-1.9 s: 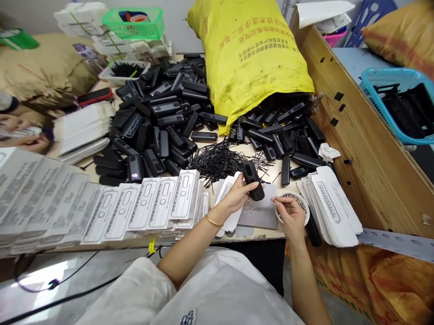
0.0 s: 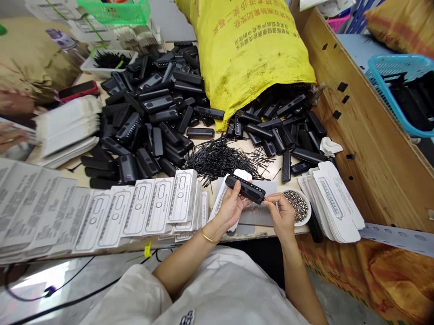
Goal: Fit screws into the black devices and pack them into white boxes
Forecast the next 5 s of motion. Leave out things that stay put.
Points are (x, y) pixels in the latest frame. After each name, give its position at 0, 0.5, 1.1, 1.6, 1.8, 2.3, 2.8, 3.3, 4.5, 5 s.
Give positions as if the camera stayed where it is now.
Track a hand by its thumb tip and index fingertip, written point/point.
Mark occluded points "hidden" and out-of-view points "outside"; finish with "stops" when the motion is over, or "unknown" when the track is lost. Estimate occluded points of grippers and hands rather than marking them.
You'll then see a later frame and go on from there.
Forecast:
black plastic device: (245, 189) (260, 186) (252, 197) (252, 197) (252, 197) (252, 197) (258, 190) (300, 185) hidden hidden
white cardboard box: (234, 197) (234, 197) (228, 196) (234, 229) (239, 242) (237, 235) (224, 200) (249, 203) (268, 210) (261, 207)
left hand: (241, 178)/(242, 180) (270, 188)/(262, 181) (242, 198)/(231, 171) (251, 205)/(245, 179) (254, 205)/(251, 186) (257, 212)/(240, 179) (248, 207)/(239, 184) (251, 215)/(250, 189) (270, 215)/(266, 184) (269, 216)/(260, 181)
right hand: (266, 199)/(266, 202) (286, 194)/(286, 195) (244, 178)/(250, 181) (261, 189)/(261, 182) (260, 192)/(254, 194) (259, 188)/(255, 194) (255, 191)/(249, 187) (302, 185)/(316, 164) (283, 195)/(282, 184) (266, 205)/(262, 201)

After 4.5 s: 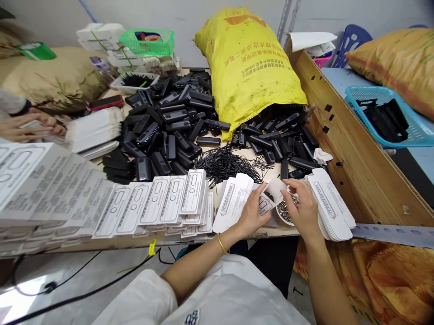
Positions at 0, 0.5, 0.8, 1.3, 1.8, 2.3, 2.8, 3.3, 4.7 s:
black plastic device: hidden hidden hidden hidden hidden (269, 138) (255, 183) (255, 184) (268, 193)
white cardboard box: (268, 200) (262, 200) (262, 201) (174, 188) (128, 202) stops
left hand: (269, 212)/(266, 184) (268, 212)/(261, 182) (270, 213)/(262, 182) (181, 188)/(174, 178) (262, 161)/(266, 150) (260, 151)/(260, 142) (257, 180)/(254, 182) (259, 184)/(255, 183) (269, 204)/(262, 194)
right hand: (280, 191)/(279, 182) (266, 199)/(263, 196) (267, 201)/(261, 195) (291, 199)/(289, 193) (286, 204)/(284, 206) (290, 201)/(290, 201) (274, 198)/(273, 198) (273, 199)/(269, 201) (287, 205)/(287, 201)

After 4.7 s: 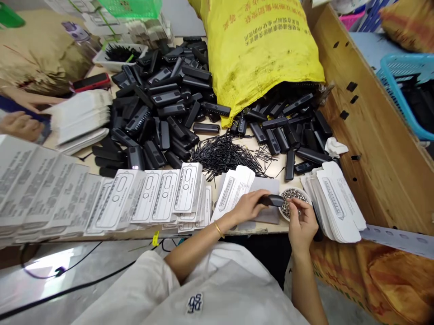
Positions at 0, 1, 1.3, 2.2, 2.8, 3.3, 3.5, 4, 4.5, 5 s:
black plastic device: (271, 200) (259, 193) (259, 193) (259, 193) (259, 193) (282, 186) (266, 190) (254, 190) hidden hidden
white cardboard box: (237, 190) (236, 195) (234, 212) (244, 225) (248, 214) (244, 196) (250, 202) (258, 191) (264, 195) (260, 198)
left hand: (272, 207)/(265, 194) (238, 206)/(234, 179) (253, 205)/(258, 192) (261, 206)/(246, 178) (258, 215)/(253, 189) (248, 208)/(244, 185) (252, 214)/(254, 188) (264, 205)/(255, 176) (269, 203)/(263, 175) (271, 212)/(261, 177)
right hand: (292, 207)/(292, 201) (243, 185)/(243, 179) (256, 183)/(264, 185) (261, 182)/(261, 186) (267, 187)/(260, 183) (288, 186)/(295, 170) (289, 184)/(290, 171) (264, 164)/(270, 172) (278, 189)/(276, 186) (267, 196)/(264, 191)

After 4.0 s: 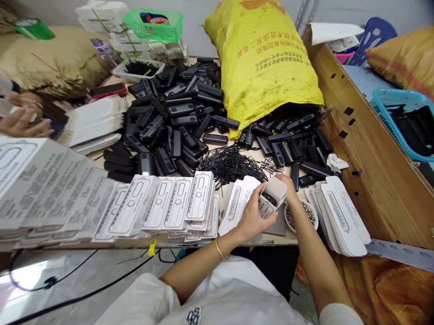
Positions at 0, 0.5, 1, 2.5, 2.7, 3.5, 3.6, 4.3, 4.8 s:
black plastic device: hidden hidden hidden (265, 136) (265, 144) (269, 201) (267, 201) (278, 201) (274, 188)
white cardboard box: (270, 199) (276, 203) (272, 205) (155, 204) stops
left hand: (275, 213)/(265, 184) (279, 211)/(273, 183) (281, 220)/(271, 185) (274, 144)/(263, 135) unknown
right hand: (272, 174)/(277, 181) (290, 197)/(288, 194) (278, 204)/(275, 199) (294, 209)/(292, 210) (301, 211)/(299, 211) (283, 214)/(280, 212) (282, 214)/(279, 212) (301, 210)/(301, 209) (249, 191)/(249, 185)

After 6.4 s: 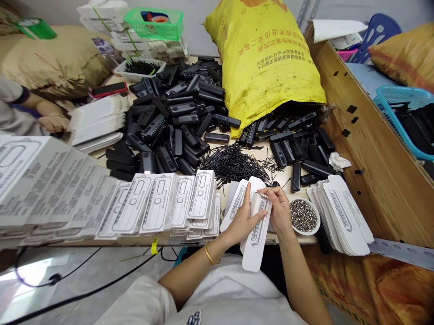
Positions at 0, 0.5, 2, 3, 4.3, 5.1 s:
black plastic device: (275, 186) hidden (272, 194) hidden hidden hidden
white cardboard box: (257, 230) (265, 221) (274, 196) (272, 202) (159, 205) (153, 197)
left hand: (266, 210)/(247, 183) (264, 202)/(257, 178) (274, 212)/(267, 184) (279, 215)/(271, 183) (191, 189)/(179, 170) (273, 183)/(275, 172)
right hand: (268, 189)/(267, 194) (283, 190)/(281, 192) unknown

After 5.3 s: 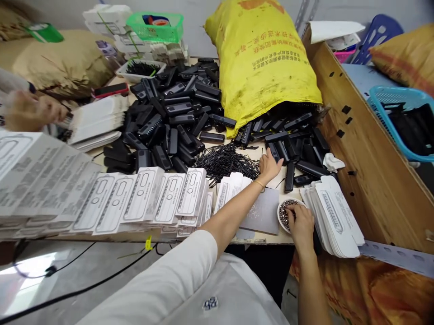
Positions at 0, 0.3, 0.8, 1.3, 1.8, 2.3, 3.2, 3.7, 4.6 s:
black plastic device: (273, 152) (272, 152) (256, 183) (252, 191) (251, 196) (253, 192) (270, 203) (258, 190) (258, 201)
white cardboard box: (236, 188) (236, 188) (236, 188) (236, 188) (236, 188) (236, 188) (236, 188) (236, 188) (233, 212)
left hand: (282, 162)/(270, 149) (276, 163)/(265, 146) (259, 182)/(255, 177) (253, 186)/(252, 185) (249, 190)/(255, 190) (253, 187)/(253, 186) (264, 205)/(256, 193) (266, 191)/(260, 185) (246, 209)/(252, 199)
right hand: (288, 208)/(286, 209) (294, 207)/(292, 205) (273, 204)/(274, 202) (270, 207)/(268, 207) (270, 206)/(268, 206) (271, 210)/(272, 206) (293, 214)/(288, 210) (289, 206)/(285, 205) (250, 185)/(256, 188)

